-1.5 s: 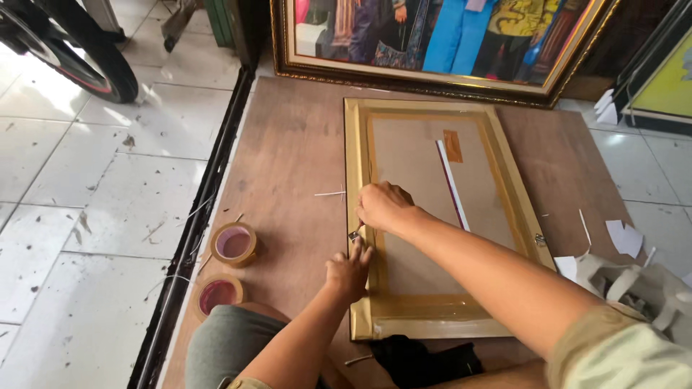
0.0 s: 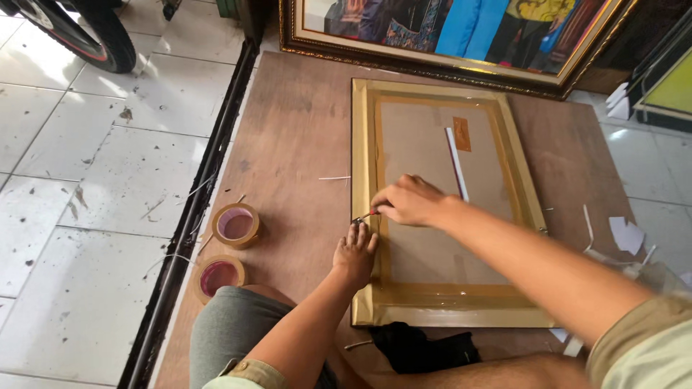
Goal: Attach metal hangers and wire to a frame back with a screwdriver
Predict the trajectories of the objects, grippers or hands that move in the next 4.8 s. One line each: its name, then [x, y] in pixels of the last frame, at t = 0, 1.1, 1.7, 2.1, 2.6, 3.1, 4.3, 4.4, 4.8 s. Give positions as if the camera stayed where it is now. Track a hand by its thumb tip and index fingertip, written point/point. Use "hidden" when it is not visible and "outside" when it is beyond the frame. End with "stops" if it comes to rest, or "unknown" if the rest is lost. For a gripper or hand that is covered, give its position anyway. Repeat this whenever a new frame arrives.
red-collared screwdriver: [377, 211] [376, 208] [369, 209] [369, 212] [373, 212] [381, 216] [397, 250] [400, 251] [395, 242]
left hand: [371, 278]/[374, 237] [373, 280]/[378, 238] [372, 282]/[378, 237] [361, 278]/[361, 234] [360, 294]/[360, 233] [361, 293]/[362, 235] [329, 259]/[327, 258] [342, 259]/[337, 261] [368, 219]/[363, 213]
right hand: [379, 211]/[373, 213] [378, 204]/[376, 207] [367, 196]/[366, 205] [380, 203]/[381, 212] [394, 208]/[380, 203] [382, 215]/[387, 202] [408, 263]/[403, 263] [409, 263]/[404, 261] [402, 256]/[403, 246]

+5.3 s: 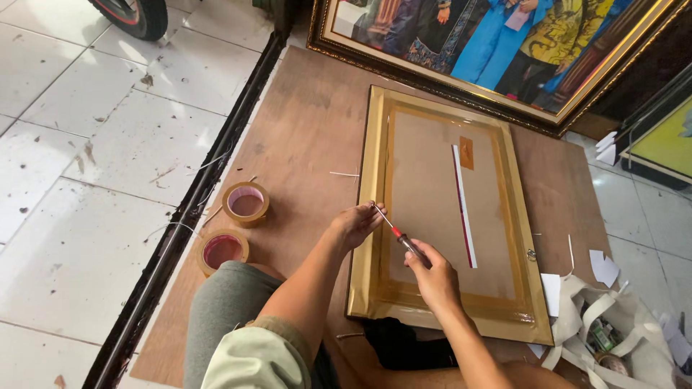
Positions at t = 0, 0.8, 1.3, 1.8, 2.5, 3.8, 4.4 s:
red-collared screwdriver: [404, 239] [401, 246] [386, 222] [379, 214] [371, 212] [383, 203] [379, 210]
left hand: [371, 206]/[375, 202] [369, 221]/[375, 224] [367, 223]/[370, 221] [365, 225]/[371, 222] [364, 225]/[370, 222] [378, 260]/[377, 229] [379, 267]/[374, 234]
right hand: [410, 254]/[411, 243] [412, 262]/[407, 243] [399, 232]/[400, 223] [387, 217]/[393, 219] [386, 208]/[386, 219] [385, 206]/[385, 191] [386, 210]/[382, 211]

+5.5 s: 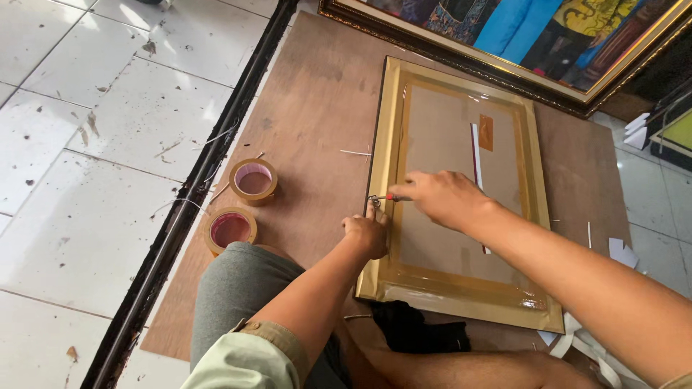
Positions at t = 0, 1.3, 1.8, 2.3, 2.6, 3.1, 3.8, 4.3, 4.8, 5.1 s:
left hand: [386, 251]/[384, 218] [382, 245]/[372, 207] stops
right hand: [415, 194]/[398, 187] [409, 196]/[397, 182] [396, 194]/[398, 186] [408, 204]/[392, 194] [395, 195]/[404, 180] [408, 204]/[403, 182] [393, 197]/[384, 197] [385, 190]/[379, 190] [395, 190]/[395, 190] [407, 199]/[388, 193]

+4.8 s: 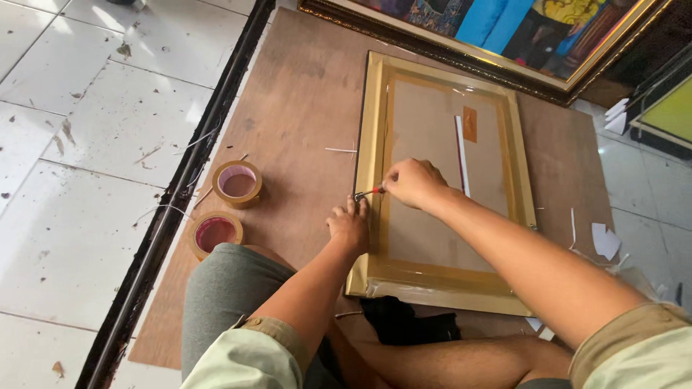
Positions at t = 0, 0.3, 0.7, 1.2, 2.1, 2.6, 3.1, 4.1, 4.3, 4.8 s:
red-collared screwdriver: [379, 190] [378, 192] [380, 193] [376, 189] [380, 189] [376, 190] [374, 187] [372, 186] [366, 183] [364, 179]
right hand: [383, 184]/[383, 185] [395, 193]/[376, 187] [390, 198]/[387, 188] [388, 195]/[381, 186] [387, 193]/[377, 175] [388, 189]/[385, 182] [385, 189]/[378, 176] [386, 188]/[383, 185] [370, 184]/[367, 185] [368, 181]/[365, 184]

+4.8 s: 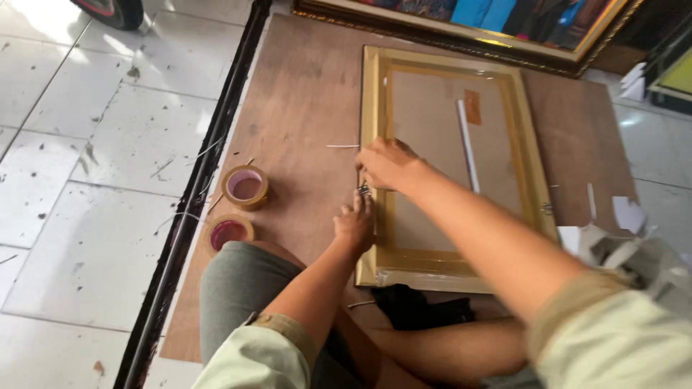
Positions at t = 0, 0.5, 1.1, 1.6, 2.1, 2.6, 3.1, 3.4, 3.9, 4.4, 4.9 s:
red-collared screwdriver: [361, 173] [532, 210] [529, 229] [553, 251] [546, 269] stops
white hanging cord: hidden hidden hidden hidden hidden hidden hidden hidden outside outside [516, 171]
left hand: [375, 243]/[366, 198] [389, 279]/[393, 239] [375, 231]/[369, 209] [367, 241]/[370, 227] [566, 334]/[570, 305] outside outside outside outside [470, 35]/[468, 54] [334, 133]/[338, 139]
right hand: [365, 174]/[363, 178] [538, 218]/[525, 223] [550, 237]/[533, 254] [596, 276]/[598, 277] outside outside outside outside outside outside [689, 227]/outside

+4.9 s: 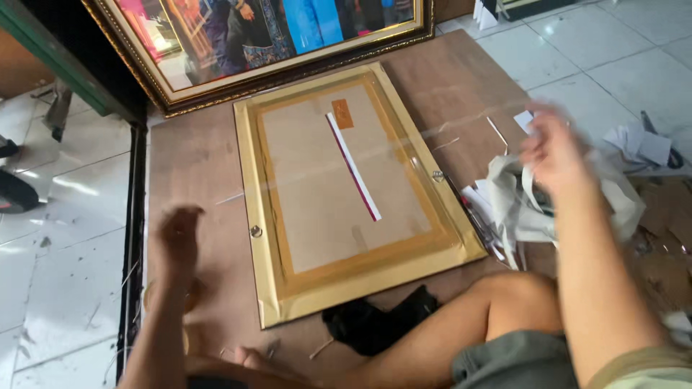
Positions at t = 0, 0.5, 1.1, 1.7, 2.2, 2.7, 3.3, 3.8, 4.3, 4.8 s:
white hanging cord: [362, 157] [389, 170] [429, 164] [385, 230] [287, 267] [288, 255] [307, 248] [318, 235] [324, 248] [356, 255]
small cutter blade: [272, 348] [272, 348] [272, 348] [272, 348] [272, 348] [288, 327] [310, 299] [363, 231] [337, 246] [314, 262]
left hand: [194, 210]/[202, 213] [362, 178]/[348, 142] [337, 75]/[327, 86] [84, 262]/[90, 264] [289, 247]/[297, 250] [275, 250]/[283, 245] [295, 255]/[297, 240] [299, 243]/[295, 229] [337, 239]/[340, 227] [383, 257]/[387, 262]
right hand: [536, 122]/[539, 111] [482, 172]/[477, 161] [556, 251]/[415, 213] [452, 220]/[443, 225] [295, 261]/[296, 250] [258, 341]/[258, 345] [296, 324]/[298, 312] [360, 237]/[360, 236] [335, 255]/[332, 257] [312, 275]/[315, 280]

